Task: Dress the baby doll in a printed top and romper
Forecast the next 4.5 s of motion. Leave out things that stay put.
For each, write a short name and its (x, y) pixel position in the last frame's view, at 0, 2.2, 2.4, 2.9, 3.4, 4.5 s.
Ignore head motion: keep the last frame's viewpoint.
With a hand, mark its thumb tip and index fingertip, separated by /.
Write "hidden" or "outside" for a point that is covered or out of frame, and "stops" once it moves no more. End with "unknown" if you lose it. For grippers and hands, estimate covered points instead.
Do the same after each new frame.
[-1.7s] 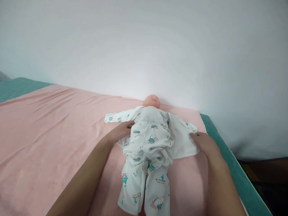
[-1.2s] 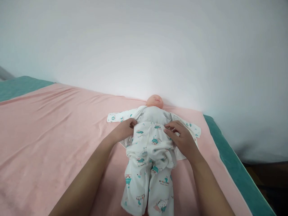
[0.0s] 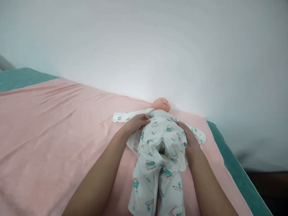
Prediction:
white printed romper pants: (160, 156) (157, 157) (157, 156) (159, 157) (159, 154) (158, 150)
right hand: (178, 122)/(176, 124) (175, 138)/(174, 132) (176, 136)/(175, 132) (176, 122)/(175, 120) (168, 120)/(170, 124) (170, 116)/(170, 120)

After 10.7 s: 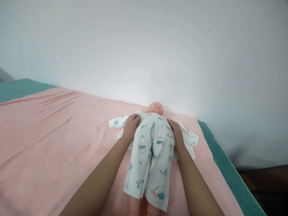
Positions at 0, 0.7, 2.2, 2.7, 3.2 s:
white printed romper pants: (151, 155) (150, 155) (142, 175) (148, 170) (151, 162)
left hand: (139, 121)/(142, 115) (124, 193)/(133, 180) outside outside (155, 208)/(158, 207)
right hand: (169, 124)/(165, 120) (139, 205)/(133, 202) outside outside/(158, 215) outside/(165, 215)

